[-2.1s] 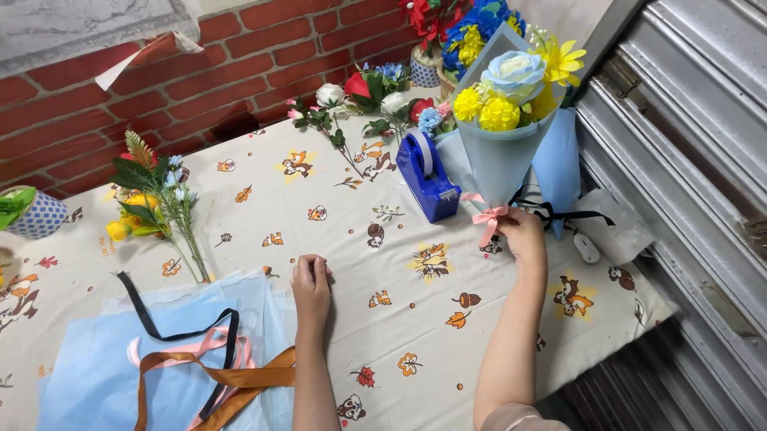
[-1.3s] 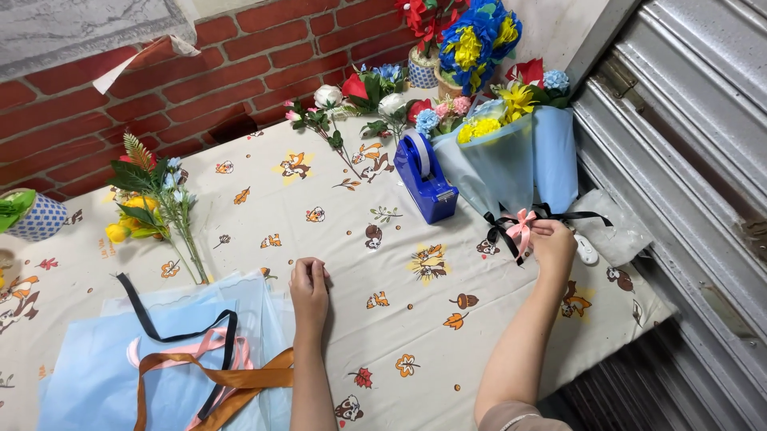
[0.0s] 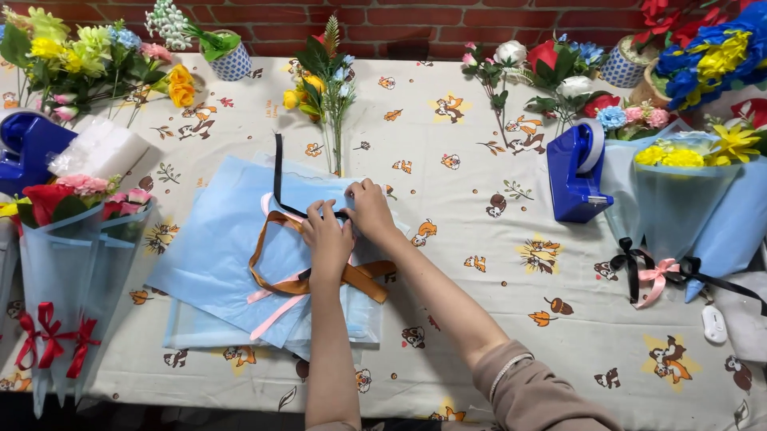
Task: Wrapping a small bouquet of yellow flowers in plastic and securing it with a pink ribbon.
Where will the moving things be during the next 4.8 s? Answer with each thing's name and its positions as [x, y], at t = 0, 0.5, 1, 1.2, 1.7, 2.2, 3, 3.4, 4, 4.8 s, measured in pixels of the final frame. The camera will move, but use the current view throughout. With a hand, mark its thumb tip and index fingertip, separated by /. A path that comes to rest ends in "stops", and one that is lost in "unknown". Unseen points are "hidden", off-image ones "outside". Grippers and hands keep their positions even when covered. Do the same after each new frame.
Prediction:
light blue square wrapping sheet: [254, 251] [262, 239] [356, 187] [408, 202] [444, 218] [449, 215] [449, 215] [449, 215] [464, 218] [457, 225]
bunch of red, yellow and blue artificial flowers: [325, 93] [325, 93] [325, 93] [325, 93] [325, 93] [325, 93] [319, 69] [318, 29] [420, 62] [460, 121]
black ribbon: [290, 210] [271, 196] [274, 174] [280, 180] [288, 173] [271, 187] stops
pink ribbon: [294, 281] [294, 281] [322, 243] [315, 243] [309, 243] [292, 245] stops
brown satin ribbon: [294, 285] [294, 285] [300, 280] [285, 283] [279, 282] [271, 273] stops
left hand: [347, 224]/[334, 207] [330, 236]/[305, 196] [301, 238]/[273, 208] [286, 239]/[265, 212] [282, 213]/[270, 203] [352, 170]/[340, 161] [332, 129]/[334, 136] [348, 123]/[354, 127] [412, 170]/[414, 174] [446, 200]/[445, 198]
right hand: [346, 210]/[349, 195] [339, 205]/[338, 202] [448, 176]/[453, 171] [507, 188]/[512, 183] [543, 218]/[559, 213] [414, 247]/[415, 218] [420, 249]/[418, 219] [421, 250]/[418, 221] [402, 309]/[401, 282] [465, 220]/[462, 216]

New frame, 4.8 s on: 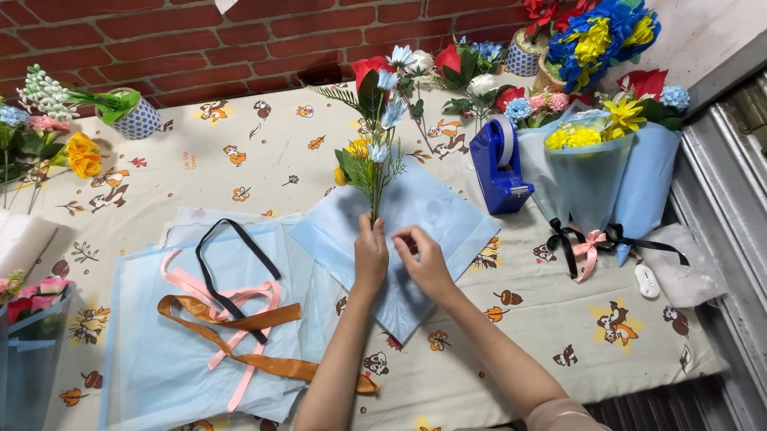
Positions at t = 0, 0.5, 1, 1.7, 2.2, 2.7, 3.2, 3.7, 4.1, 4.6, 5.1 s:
bunch of red, yellow and blue artificial flowers: [374, 141] [389, 140] [392, 131] [381, 130] [383, 132] [382, 133] [394, 130] [399, 132] [407, 132] [400, 127] [407, 125]
left hand: [376, 221]/[377, 219] [392, 229]/[392, 225] [386, 229]/[398, 224] [382, 228]/[389, 222] [380, 225]/[388, 221] [386, 230]/[394, 226] [397, 231]/[404, 226] [397, 233]/[405, 229] [388, 230]/[393, 227] [358, 207]/[362, 202] [372, 203]/[366, 202]
right hand: [395, 239]/[392, 235] [392, 219]/[388, 217] [396, 216]/[394, 216] [398, 212]/[394, 205] [405, 210]/[402, 204] [397, 210]/[394, 201] [401, 212]/[400, 204] [404, 215]/[402, 210] [405, 214]/[403, 209] [394, 221]/[394, 212] [398, 218]/[397, 212]

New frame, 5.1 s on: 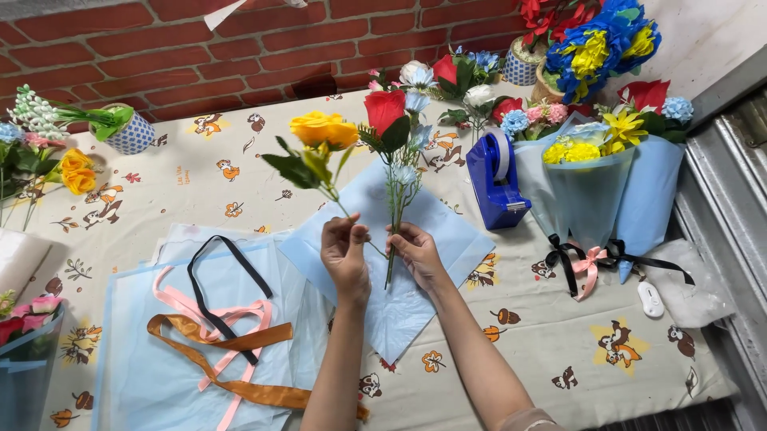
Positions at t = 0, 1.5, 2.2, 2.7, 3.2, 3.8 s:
bunch of red, yellow and blue artificial flowers: [381, 158] [381, 163] [354, 178] [357, 167] [369, 170] [368, 165]
left hand: [359, 225]/[353, 223] [382, 210]/[371, 210] [366, 231]/[364, 235] [345, 226]/[352, 230] [372, 232]/[374, 235] [378, 237]/[378, 239]
right hand: [389, 236]/[388, 229] [384, 235]/[384, 221] [369, 250]/[369, 237] [390, 232]/[386, 219] [385, 234]/[380, 224] [386, 238]/[389, 231]

